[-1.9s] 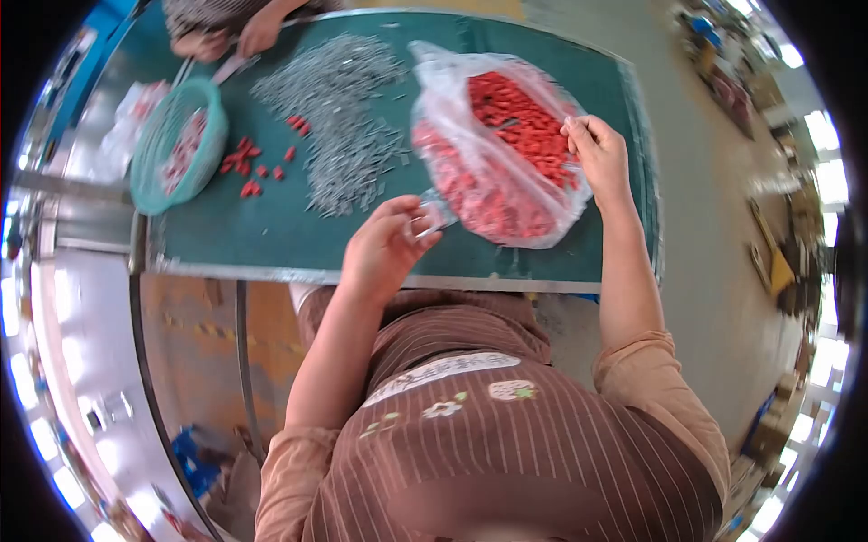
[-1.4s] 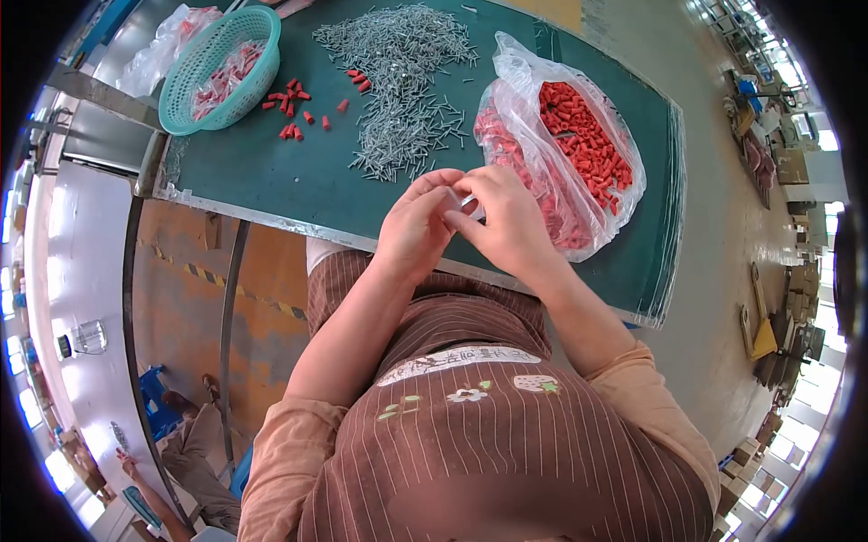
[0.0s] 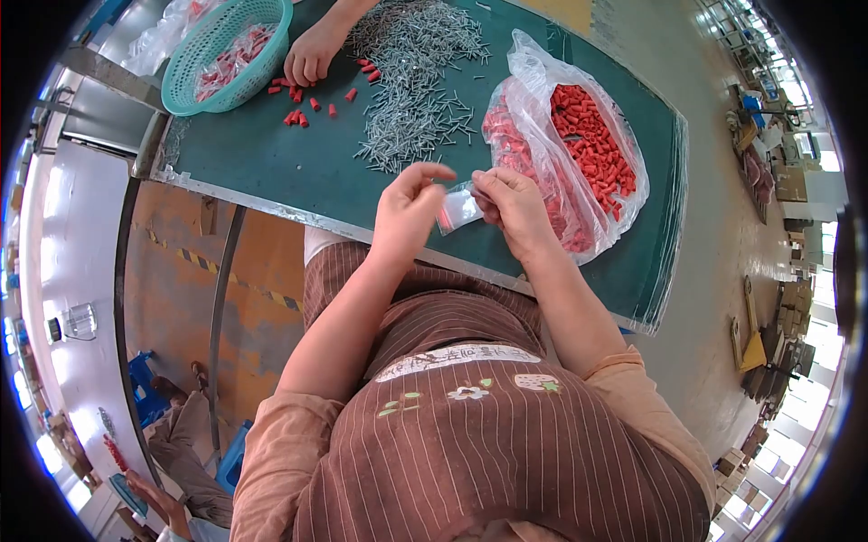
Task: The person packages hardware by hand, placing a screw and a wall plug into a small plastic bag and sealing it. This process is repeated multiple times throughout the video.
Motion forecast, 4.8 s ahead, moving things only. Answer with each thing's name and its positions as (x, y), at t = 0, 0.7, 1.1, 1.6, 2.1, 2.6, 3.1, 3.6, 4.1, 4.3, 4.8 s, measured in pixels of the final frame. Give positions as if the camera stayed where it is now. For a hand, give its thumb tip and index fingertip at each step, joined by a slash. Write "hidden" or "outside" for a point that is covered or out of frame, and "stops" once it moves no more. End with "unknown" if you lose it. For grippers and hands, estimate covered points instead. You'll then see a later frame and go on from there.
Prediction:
small clear zip bag: (462, 194) (461, 195) (464, 196) (465, 188) (461, 189) (462, 190) (456, 204) (408, 194) (384, 196) (384, 196) (409, 187)
silver screw: hidden hidden hidden hidden hidden hidden hidden hidden (427, 163) (424, 184) (425, 160)
left hand: (443, 196)/(451, 189) (460, 195)/(456, 198) (461, 203)/(456, 203) (467, 209)/(459, 211) (468, 210)/(461, 209) (469, 217)/(460, 217) (451, 204)/(446, 206) (397, 207)/(394, 209) (374, 204)/(370, 208) (373, 201)/(371, 205) (400, 189)/(395, 192)
right hand: (478, 174)/(474, 191) (471, 191)/(467, 188) (471, 201)/(473, 199) (474, 203)/(473, 198) (475, 205)/(474, 201) (474, 207)/(472, 204) (466, 212)/(466, 210) (435, 163)/(431, 159) (437, 164)/(439, 160) (433, 176)/(434, 175) (428, 169)/(429, 162)

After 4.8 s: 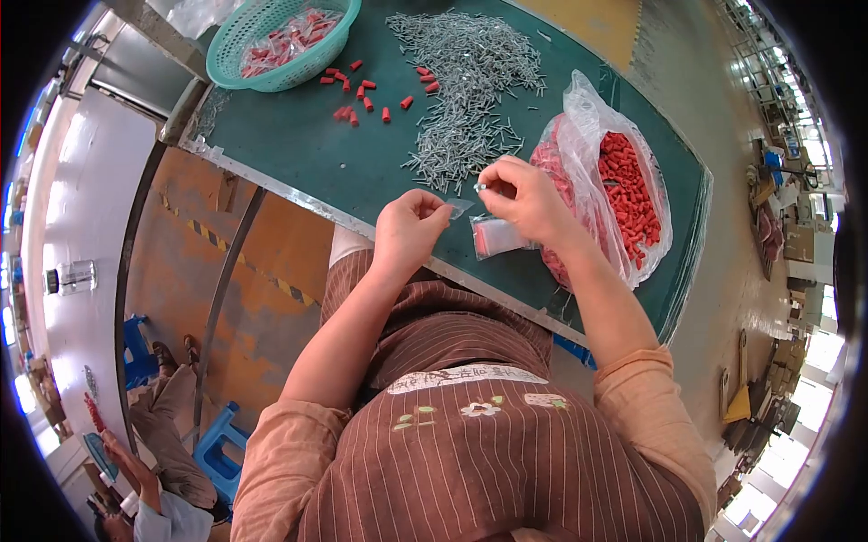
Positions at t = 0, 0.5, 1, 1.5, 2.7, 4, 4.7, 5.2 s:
small clear zip bag: (457, 209) (488, 214) (493, 205) (492, 207) (489, 206) (500, 181) (510, 203) (517, 211)
silver screw: (480, 187) (495, 210) (491, 210) (497, 215) (491, 212) (504, 185) (512, 207) hidden
left hand: (448, 210)/(441, 211) (485, 209)/(482, 210) (480, 198)/(475, 208) (471, 197)/(468, 204) (474, 203)/(471, 210) (473, 201)/(486, 205) (497, 210)/(499, 217) (507, 215)/(506, 222)
right hand: (483, 197)/(484, 189) (502, 216)/(502, 202) (511, 216)/(501, 196) (512, 216)/(503, 198) (502, 212)/(499, 214) (515, 184)/(521, 194) (519, 207)/(520, 216) (527, 221)/(527, 227)

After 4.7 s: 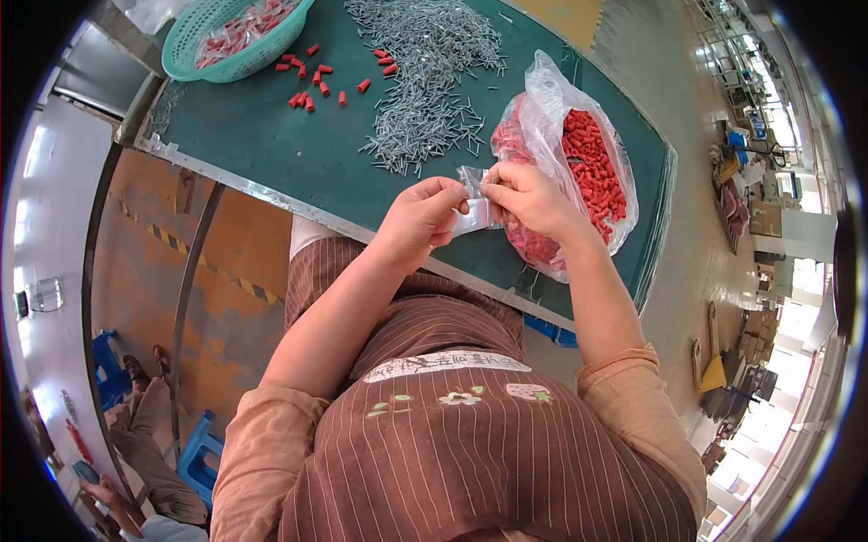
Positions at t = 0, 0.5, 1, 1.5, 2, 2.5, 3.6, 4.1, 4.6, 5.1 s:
small clear zip bag: (473, 182) (481, 189) (471, 210) (474, 220) (459, 203) (456, 205) (472, 201) (486, 209) (495, 214) (506, 222)
red wall plug: hidden hidden hidden hidden hidden hidden hidden (499, 207) (501, 212) (503, 224)
left hand: (460, 188)/(462, 197) (471, 193)/(470, 200) (472, 202)/(467, 202) (469, 197)/(470, 204) (459, 200)/(455, 196) (457, 203)/(453, 199) (471, 199)/(464, 202) (484, 209)/(476, 209) (487, 212)/(477, 214) (506, 221)/(498, 224)
right hand: (483, 185)/(484, 194) (492, 199)/(492, 206) (485, 202)/(486, 201) (489, 218)/(490, 215) (583, 197)/(587, 188) (593, 169)/(581, 163) (519, 197)/(514, 194) (503, 213)/(502, 188) (517, 217)/(513, 208) (506, 233)/(506, 219)

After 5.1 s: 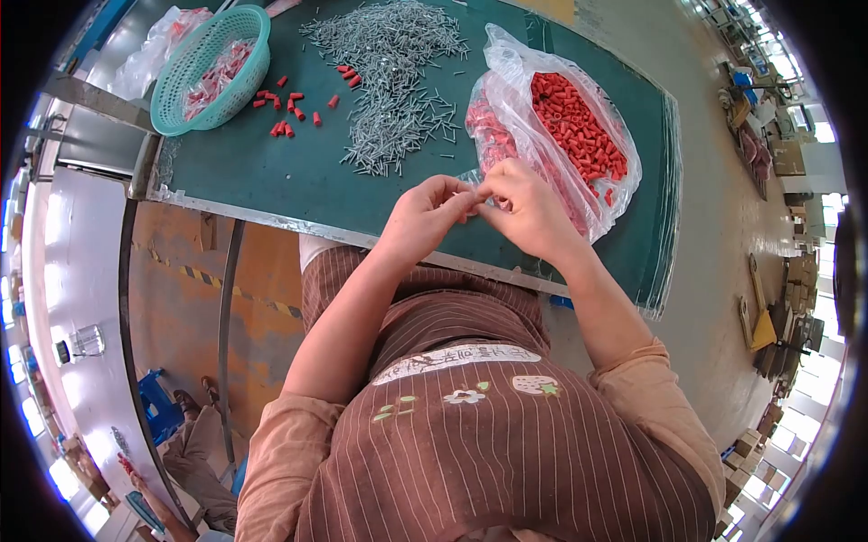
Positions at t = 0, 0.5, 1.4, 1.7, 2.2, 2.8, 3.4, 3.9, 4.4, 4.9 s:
stack of small clear zip bags: (468, 183) (468, 183) (468, 183) (468, 183) (468, 183) (468, 183) (492, 216) (473, 208) (459, 204) (460, 216)
small clear zip bag: (479, 199) (481, 207) (488, 199) (492, 201) (499, 190) (547, 193) hidden hidden hidden hidden
red wall plug: (475, 202) (481, 213) (487, 201) (493, 204) (497, 193) (547, 192) hidden hidden hidden hidden
left hand: (476, 197)/(471, 203) (468, 209)/(464, 210) (480, 196)/(477, 195) (481, 197)/(478, 196) (502, 214)/(500, 203) (524, 212)/(523, 213) (482, 222)/(494, 178) (472, 199)/(463, 156) (470, 197)/(472, 177) (468, 204)/(464, 178)
right hand: (482, 210)/(480, 196) (495, 210)/(500, 202) (502, 197)/(502, 194) (504, 199)/(505, 194) (522, 177)/(515, 178) (578, 188)/(570, 191) (709, 229)/(711, 223) (483, 212)/(485, 195) (475, 199)/(479, 191) (473, 197)/(476, 190)

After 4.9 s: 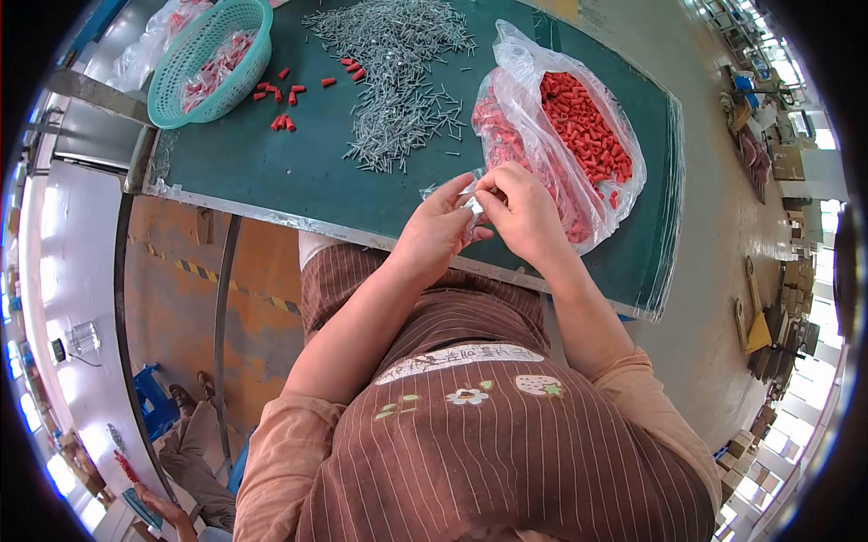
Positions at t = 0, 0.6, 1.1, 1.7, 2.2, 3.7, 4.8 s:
stack of small clear zip bags: (469, 217) (464, 209) (459, 202) stops
small clear zip bag: hidden (456, 196) (465, 184) (461, 190) (465, 185) (461, 194) (426, 193)
left hand: (476, 204)/(470, 177) (469, 222)/(465, 169) (456, 185)/(459, 188) (459, 197)/(456, 200) (458, 197)/(454, 203) (465, 208)/(458, 211) (421, 203)/(419, 202)
right hand: (481, 197)/(483, 190) (464, 204)/(463, 198) (474, 179)/(472, 181) (469, 189)/(466, 190) (476, 178)/(485, 165) (469, 201)/(468, 199) (455, 160)/(457, 146)

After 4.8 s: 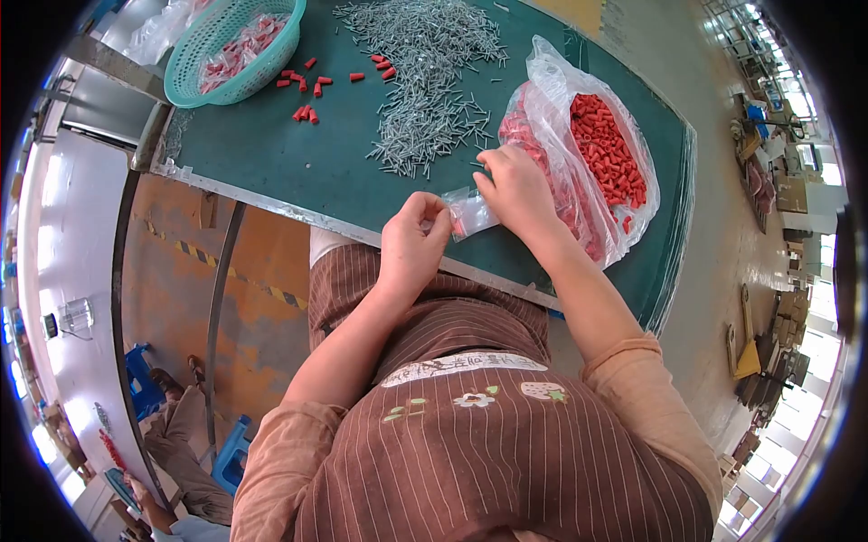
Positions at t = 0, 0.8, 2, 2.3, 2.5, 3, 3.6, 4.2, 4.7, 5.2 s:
small clear zip bag: (452, 203) (433, 193) (475, 195) (486, 196) (485, 197) (474, 201) (480, 214) (476, 217) (472, 217) (499, 199)
red wall plug: hidden hidden hidden hidden hidden hidden hidden hidden (604, 176) (565, 187)
left hand: (446, 213)/(443, 212) (429, 204)/(425, 205) (472, 195)/(467, 198) (477, 194)/(472, 197) (476, 193)/(469, 195) (472, 201)/(467, 203) (478, 214)/(475, 218) (476, 220)/(472, 223) (473, 220)/(469, 221) (491, 203)/(482, 205)
right hand: (482, 173)/(484, 159) (491, 147)/(493, 143) (486, 200)/(484, 183) (493, 209)/(482, 188) (500, 199)/(494, 189) (617, 178)/(618, 168) (626, 231)/(629, 222) (609, 221)/(611, 210) (601, 185)/(601, 175) (571, 190)/(565, 184)

